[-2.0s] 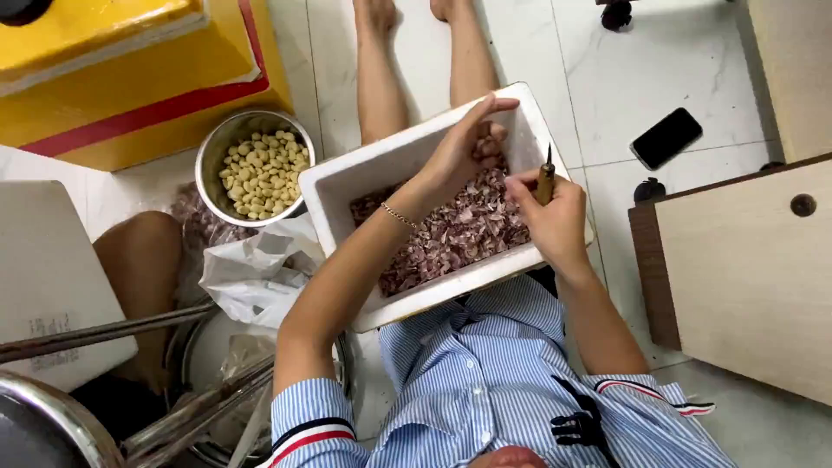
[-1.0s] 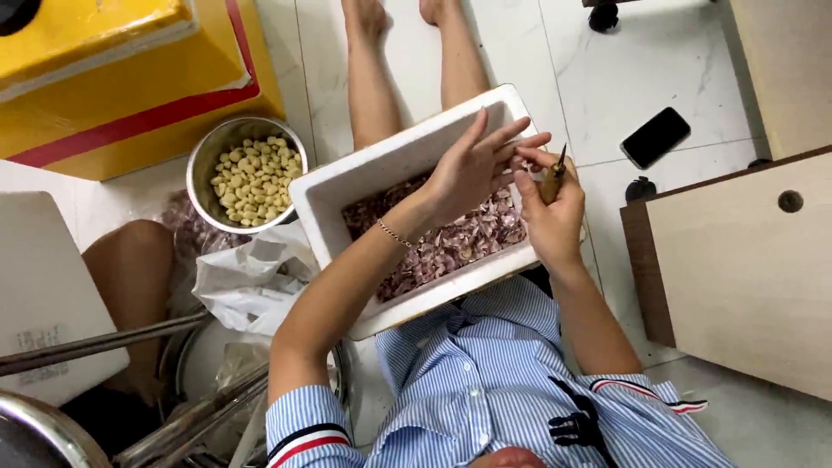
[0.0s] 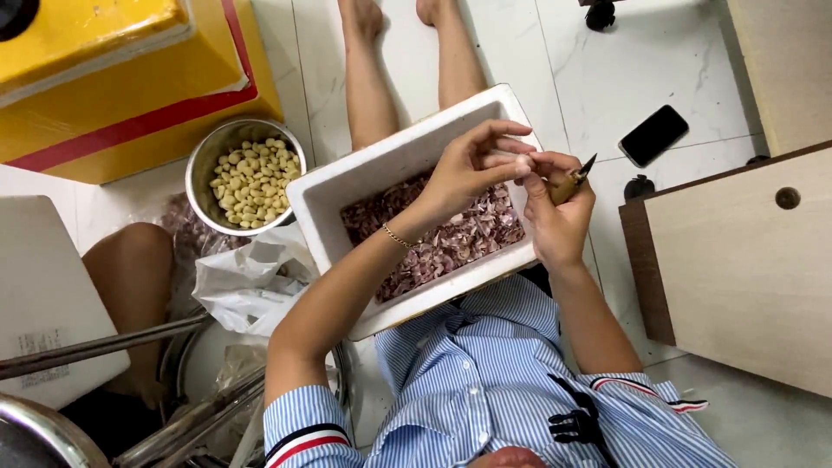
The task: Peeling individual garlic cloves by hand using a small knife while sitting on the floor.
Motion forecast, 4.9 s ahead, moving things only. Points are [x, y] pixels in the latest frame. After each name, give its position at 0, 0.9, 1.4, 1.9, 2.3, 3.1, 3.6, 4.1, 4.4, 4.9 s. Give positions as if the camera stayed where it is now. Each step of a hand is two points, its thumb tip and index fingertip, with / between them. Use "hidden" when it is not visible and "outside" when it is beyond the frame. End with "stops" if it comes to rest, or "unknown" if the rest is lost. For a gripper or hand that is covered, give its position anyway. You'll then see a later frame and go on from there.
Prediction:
small wooden-handled knife: [572, 181] [577, 185] [577, 179] [529, 167] [516, 167] [518, 164] [519, 164] [524, 160] [520, 161] [513, 164]
garlic clove: [525, 162] [526, 162] [519, 148] [512, 144] [508, 143] [505, 144] [503, 145] [505, 146] [490, 130] [501, 141]
left hand: [529, 172]/[528, 126] [528, 172]/[534, 142] [515, 152]/[529, 128] [501, 145]/[521, 126] [507, 145]/[522, 123] [498, 146]/[514, 126] [499, 147]/[514, 129] [499, 145]/[515, 125] [484, 125]/[500, 105] [499, 146]/[506, 122]
right hand: [528, 170]/[534, 160] [530, 168]/[540, 167] [541, 167]/[549, 157] [535, 181]/[536, 142] [521, 184]/[523, 145] [527, 179]/[526, 143] [524, 175]/[523, 139] [529, 172]/[524, 143] [526, 173]/[520, 144] [517, 176]/[514, 140]

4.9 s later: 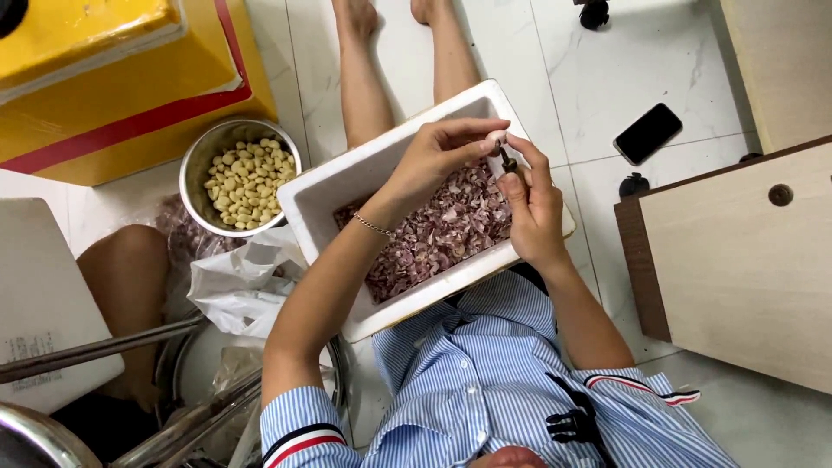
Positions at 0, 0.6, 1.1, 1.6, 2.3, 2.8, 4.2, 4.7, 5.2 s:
small wooden-handled knife: [508, 162] [512, 161] [512, 159] [514, 158] [510, 160] [513, 159] [511, 157] [470, 213] [491, 187]
garlic clove: [497, 139] [500, 136] [498, 136] [501, 136] [498, 140] [494, 136] [465, 110] [449, 98] [457, 108]
left hand: [494, 144]/[501, 120] [498, 145]/[502, 119] [498, 143]/[503, 118] [497, 140]/[511, 116] [492, 148]/[503, 121] [491, 139]/[504, 116] [468, 109]/[478, 99] [451, 100]/[460, 88] [461, 109]/[463, 91]
right hand: [513, 174]/[510, 139] [518, 169]/[514, 134] [518, 165]/[509, 134] [519, 165]/[510, 134] [515, 162]/[502, 131] [519, 164]/[510, 134] [515, 163]/[507, 131] [464, 224]/[479, 233] [471, 186]/[481, 182]

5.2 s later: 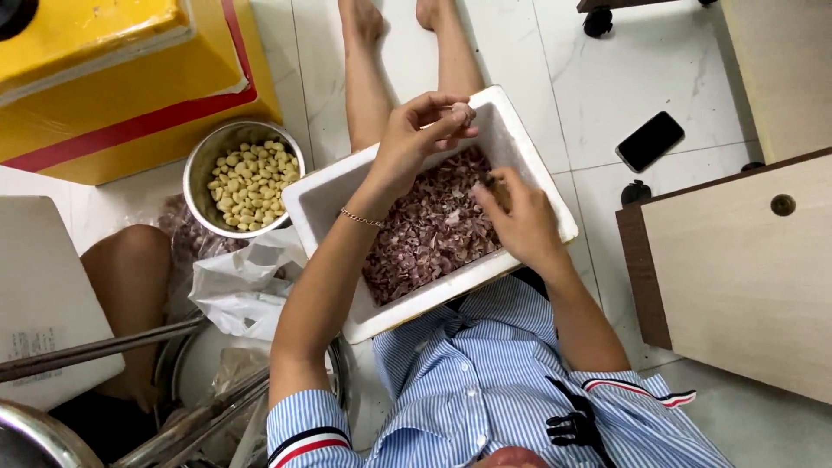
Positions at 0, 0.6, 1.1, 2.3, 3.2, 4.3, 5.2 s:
small wooden-handled knife: [494, 191] [513, 168] [511, 167] [514, 164] [481, 199] [514, 166] [520, 161]
garlic clove: [462, 113] [488, 141] [494, 145] [495, 148] [437, 99] [493, 141] [506, 142]
left hand: [466, 114]/[468, 97] [491, 140]/[493, 127] [498, 157]/[492, 135] [496, 156]/[495, 137] [437, 96]/[446, 85] [501, 148]/[499, 126] [510, 153]/[501, 134]
right hand: [475, 190]/[484, 186] [521, 175]/[518, 145] [520, 174]/[510, 142] [526, 167]/[511, 139] [466, 207]/[466, 189] [519, 172]/[509, 138] [526, 166]/[518, 135]

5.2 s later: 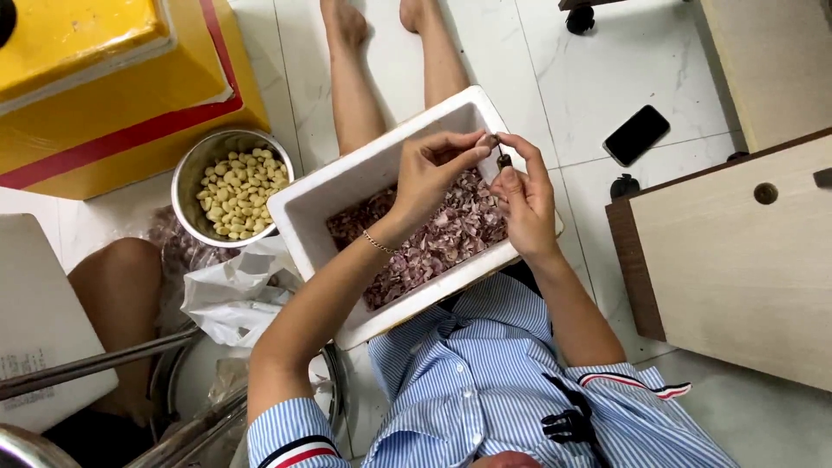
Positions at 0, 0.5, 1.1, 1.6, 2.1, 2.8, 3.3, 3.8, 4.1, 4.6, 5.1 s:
small wooden-handled knife: [503, 160] [506, 162] [505, 161] [509, 160] [509, 160] [520, 155] [485, 194] [492, 225] [587, 235] [540, 222] [489, 234]
garlic clove: [487, 142] [493, 145] [491, 142] [498, 145] [493, 139] [470, 116] [443, 110] [327, 276] [359, 315] [356, 265] [325, 271]
white foam box of garlic skins: [415, 216] [415, 216] [415, 216] [415, 216] [415, 216] [415, 216] [415, 216] [417, 241] [431, 265] [438, 237] [413, 226]
left hand: [492, 152]/[482, 133] [495, 154]/[486, 137] [496, 147]/[489, 126] [495, 151]/[491, 138] [495, 145]/[490, 127] [469, 121]/[467, 102] [443, 102]/[448, 87] [323, 279]/[319, 268] [356, 325]/[352, 318] [355, 264]/[354, 259] [330, 273]/[322, 262]
right hand: [509, 164]/[499, 134] [513, 168]/[505, 139] [512, 167]/[506, 138] [515, 164]/[509, 137] [516, 167]/[514, 139] [528, 160]/[527, 132] [471, 215]/[468, 187] [475, 234]/[495, 235] [554, 227]/[571, 224] [527, 221]/[537, 213] [498, 232]/[479, 217]

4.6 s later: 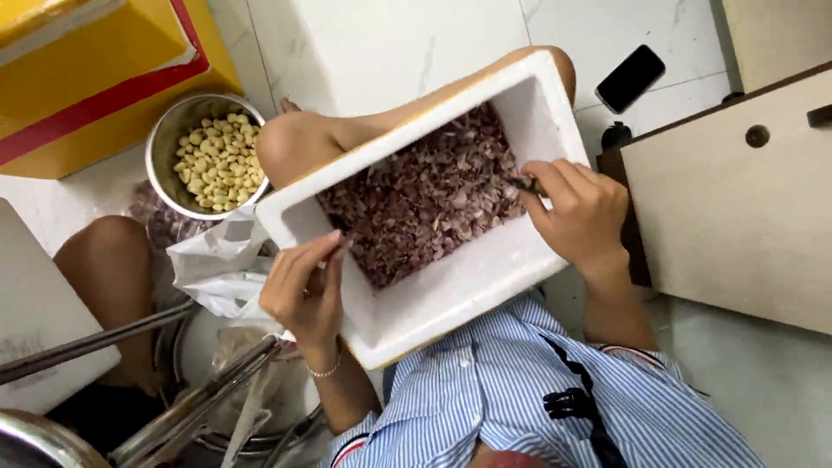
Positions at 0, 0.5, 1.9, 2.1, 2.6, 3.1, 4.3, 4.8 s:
small wooden-handled knife: [530, 185] [478, 199] [414, 253] stops
garlic clove: [343, 241] [313, 248] [391, 251] [394, 251] stops
white foam box of garlic skins: [426, 205] [401, 195] stops
left hand: [343, 239]/[341, 235] [318, 250]/[308, 239] [388, 254]/[381, 237] [391, 254]/[386, 238] [394, 258]/[387, 241] [395, 257]/[390, 239] [389, 260]/[404, 240] [386, 255]/[404, 239]
right hand: [517, 184]/[527, 175] [488, 196]/[468, 182] [425, 253]/[396, 238] [426, 253]/[397, 240] [429, 256]/[404, 245] [424, 252]/[397, 250] [423, 247]/[392, 253] [425, 245]/[397, 251]

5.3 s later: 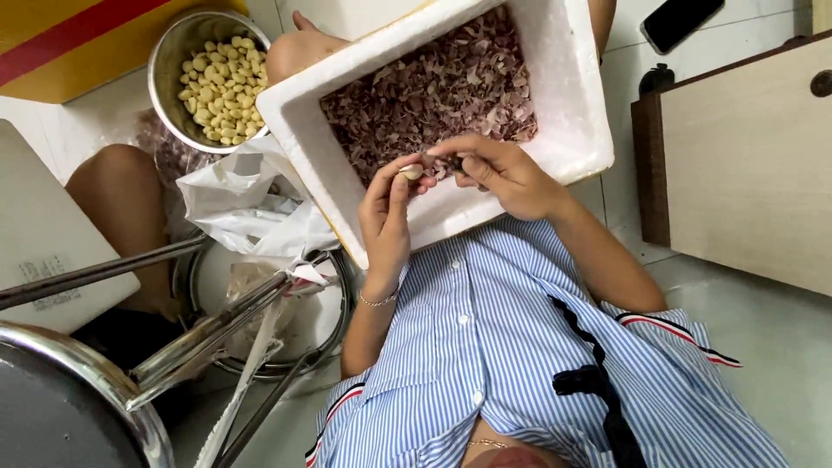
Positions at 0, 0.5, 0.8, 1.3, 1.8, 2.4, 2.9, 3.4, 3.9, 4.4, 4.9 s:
small wooden-handled knife: [456, 162] [477, 141] [479, 139] [474, 155] [472, 173] [476, 172] [476, 169] [472, 169] [480, 152] [477, 144] [469, 146]
garlic clove: [412, 172] [406, 174] [418, 176] [421, 176] [434, 182] [438, 179] [438, 178] [424, 174] [413, 170] [424, 172] [430, 172]
left hand: [398, 174]/[416, 153] [393, 175]/[412, 156] [406, 176]/[426, 160] [413, 176]/[428, 160] [428, 181]/[440, 168] [439, 180]/[445, 168] [436, 179]/[444, 165] [419, 173]/[429, 159] [411, 170]/[418, 154] [423, 176]/[422, 160] [428, 177]/[426, 157]
right hand: [463, 151]/[423, 143] [457, 150]/[445, 134] [459, 146]/[458, 141] [448, 161]/[444, 148] [440, 173]/[429, 165] [446, 175]/[444, 166] [444, 175]/[443, 168] [445, 173]/[443, 173] [452, 156]/[451, 149] [460, 148]/[457, 143] [456, 142]/[452, 139]

